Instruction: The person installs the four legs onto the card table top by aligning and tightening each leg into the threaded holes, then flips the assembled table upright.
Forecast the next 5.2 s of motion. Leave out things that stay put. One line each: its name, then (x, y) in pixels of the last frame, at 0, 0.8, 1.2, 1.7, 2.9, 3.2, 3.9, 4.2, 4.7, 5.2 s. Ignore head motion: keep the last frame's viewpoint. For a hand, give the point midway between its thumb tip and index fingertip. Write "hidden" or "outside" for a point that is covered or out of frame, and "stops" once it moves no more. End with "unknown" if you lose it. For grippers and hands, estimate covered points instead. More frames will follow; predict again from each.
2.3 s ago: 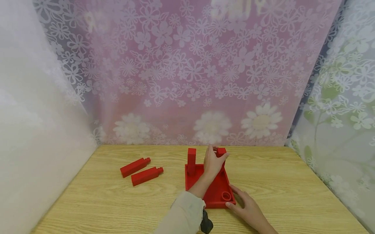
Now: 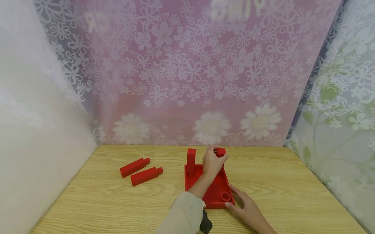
red table leg: (146, 176) (146, 176) (146, 176) (146, 176) (146, 176) (146, 175) (148, 173) (150, 171) (158, 167) (169, 170)
left hand: (227, 150) (222, 157) (206, 161) (165, 161) (141, 177) (141, 178) (143, 171) (146, 166) (156, 160) (168, 161)

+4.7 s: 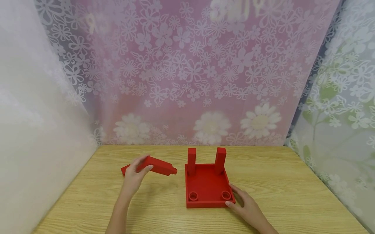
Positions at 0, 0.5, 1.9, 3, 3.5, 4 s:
red table leg: (159, 166) (169, 169) (188, 184) (194, 186) stops
left hand: (156, 160) (168, 160) (194, 173) (205, 173) (200, 171) (199, 174)

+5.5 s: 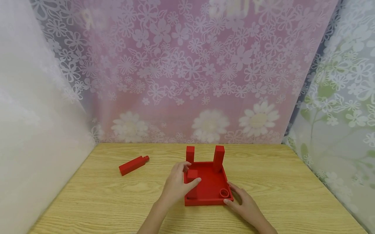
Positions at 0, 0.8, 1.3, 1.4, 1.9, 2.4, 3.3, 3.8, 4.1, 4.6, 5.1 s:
left hand: (200, 171) (199, 174) (200, 175) (200, 175) (199, 174) (199, 174) (198, 174) (199, 174) (198, 175) (198, 176) (189, 168)

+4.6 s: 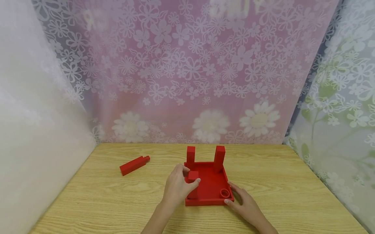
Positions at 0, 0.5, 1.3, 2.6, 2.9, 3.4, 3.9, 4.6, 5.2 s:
red table leg: (134, 165) (134, 165) (134, 164) (138, 162) (142, 159) (151, 158) (162, 158) (181, 155) (195, 157)
left hand: (199, 176) (189, 168) (134, 162) (135, 165) (138, 163) (146, 162) (156, 161) (175, 157) (190, 155)

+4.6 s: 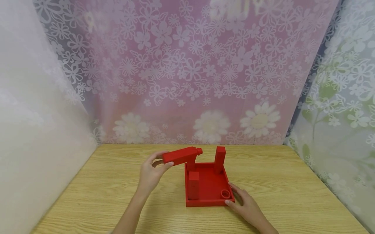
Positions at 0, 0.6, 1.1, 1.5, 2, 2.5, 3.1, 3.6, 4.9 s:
red table leg: (182, 156) (195, 158) (206, 162) (212, 167) (218, 173) (225, 180) (227, 183) stops
left hand: (175, 158) (190, 156) (201, 158) (212, 160) (224, 162) (234, 168) stops

